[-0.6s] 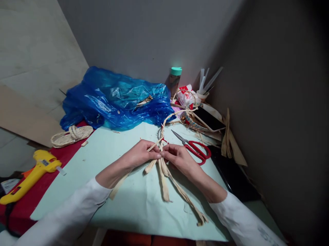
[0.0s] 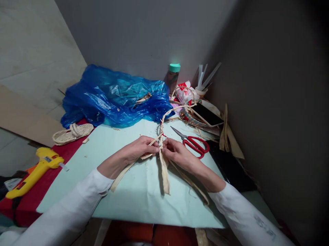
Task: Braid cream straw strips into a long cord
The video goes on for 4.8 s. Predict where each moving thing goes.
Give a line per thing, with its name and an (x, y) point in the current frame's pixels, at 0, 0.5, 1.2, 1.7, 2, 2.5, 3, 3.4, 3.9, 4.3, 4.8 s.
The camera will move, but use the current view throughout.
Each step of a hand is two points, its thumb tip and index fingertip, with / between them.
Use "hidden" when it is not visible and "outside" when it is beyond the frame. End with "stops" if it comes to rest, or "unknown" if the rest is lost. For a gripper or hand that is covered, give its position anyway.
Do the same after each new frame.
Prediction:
narrow cream straw strip: (133, 163) (130, 168) (126, 167) (148, 155) (150, 158) hidden hidden hidden hidden hidden hidden
left hand: (162, 150)/(157, 152) (163, 150)/(156, 151) (151, 137)/(153, 142) (159, 150)/(160, 144) (159, 151)/(157, 153) (155, 148)/(154, 153) (164, 161)/(168, 159) (163, 146)/(162, 146) (168, 152)/(164, 158) (164, 153)/(163, 160) (164, 154)/(161, 158)
right hand: (162, 150)/(164, 151) (158, 148)/(164, 151) (159, 149)/(171, 153) (161, 146)/(169, 151) (161, 147)/(167, 152) (160, 146)/(163, 156) (162, 152)/(158, 153) (163, 148)/(162, 150) (165, 152)/(166, 152) (169, 154)/(171, 156) (164, 165)/(162, 161)

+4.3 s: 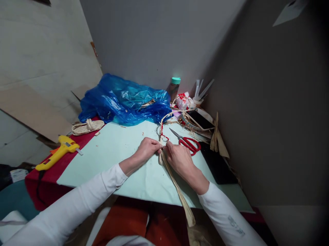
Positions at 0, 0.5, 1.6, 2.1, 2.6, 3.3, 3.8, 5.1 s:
right hand: (166, 148)/(168, 151) (161, 156)/(160, 154) (159, 146)/(161, 156) (161, 146)/(158, 150) (160, 148)/(160, 153) (166, 149)/(168, 157) (165, 156)/(163, 156) (163, 150)/(160, 149)

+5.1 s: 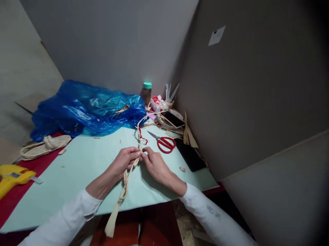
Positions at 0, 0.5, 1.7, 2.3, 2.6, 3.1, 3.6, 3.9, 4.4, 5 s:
long cream straw strip: (186, 130) (186, 129) hidden (167, 144) (151, 154) (148, 165) (161, 163) (156, 178) (159, 184) (164, 178)
wide cream straw strip: (188, 135) (187, 136) hidden (172, 155) (160, 165) (181, 126) (190, 138) stops
left hand: (144, 152)/(141, 157) (144, 150)/(141, 154) (144, 150)/(141, 154) (143, 150)/(141, 143) (143, 150)/(145, 149) (144, 151)/(142, 155) (142, 149)/(143, 144) (142, 151)/(139, 146) (142, 155)/(142, 155) (141, 153)/(140, 152)
right hand: (143, 154)/(141, 153) (184, 127)/(185, 128) unknown

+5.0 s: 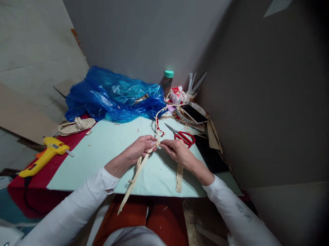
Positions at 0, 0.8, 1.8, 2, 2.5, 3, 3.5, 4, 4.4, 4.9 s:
long cream straw strip: (179, 174) (166, 168) hidden hidden hidden hidden hidden hidden hidden hidden
left hand: (159, 144)/(157, 143) (161, 144)/(160, 142) (160, 148)/(161, 148) (159, 147)/(161, 147) (160, 146)/(159, 145) (157, 150)/(153, 150) (155, 148)/(154, 152) (156, 142)/(155, 146) (163, 148)/(161, 149) (160, 145)/(160, 150)
right hand: (161, 146)/(161, 150) (164, 144)/(163, 150) (159, 156)/(159, 142) (158, 156)/(158, 139) (160, 145)/(157, 150) (156, 146)/(161, 155) (157, 147)/(157, 155) (160, 145)/(159, 154) (159, 149)/(157, 151) (162, 155)/(159, 147)

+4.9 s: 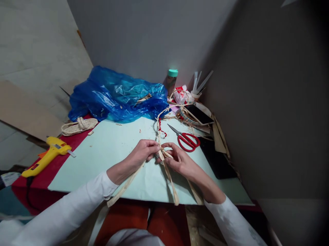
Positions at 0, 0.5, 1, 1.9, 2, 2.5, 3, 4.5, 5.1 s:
braided cream straw cord: (159, 143) (159, 143) (158, 140) (159, 141) (160, 140) (158, 138) stops
red-handled scissors: (184, 138) (184, 138) (184, 138) (184, 138) (184, 138) (184, 138) (184, 138) (181, 156) (177, 159)
left hand: (162, 148)/(162, 153) (163, 146)/(159, 149) (162, 145)/(160, 148) (163, 146)/(160, 151) (163, 146)/(159, 152) (161, 146)/(156, 151) (162, 146)/(158, 150) (159, 142)/(156, 145) (158, 147)/(160, 145)
right hand: (164, 158)/(162, 149) (168, 152)/(166, 152) (170, 150)/(168, 149) (174, 142)/(171, 143) (173, 145)/(169, 141) (164, 148)/(159, 147) (171, 151)/(166, 150) (177, 163)/(178, 152) (171, 160)/(174, 153)

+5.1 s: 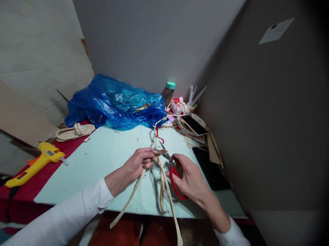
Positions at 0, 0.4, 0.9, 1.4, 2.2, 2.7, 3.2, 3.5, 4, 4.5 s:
braided cream straw cord: (155, 148) (157, 149) (157, 151) (156, 150) (157, 152) (154, 151) (154, 154) (153, 155) (157, 155) (157, 156)
red-handled scissors: (174, 169) (176, 170) (181, 150) (185, 153) stops
left hand: (156, 157)/(158, 155) (159, 156)/(158, 158) (160, 155)/(157, 159) (159, 156)/(157, 162) (158, 159)/(156, 167) (158, 159)/(156, 163) (157, 160)/(157, 157) (152, 161)/(154, 157) (156, 171)/(160, 170) (158, 168)/(157, 169)
right hand: (168, 170)/(172, 163) (177, 170)/(173, 167) (182, 151)/(183, 150) (158, 158)/(157, 164) (162, 161)/(163, 163) (156, 169)/(153, 165) (152, 158)/(156, 164) (154, 159)/(157, 169) (157, 161)/(157, 167) (158, 162)/(155, 164)

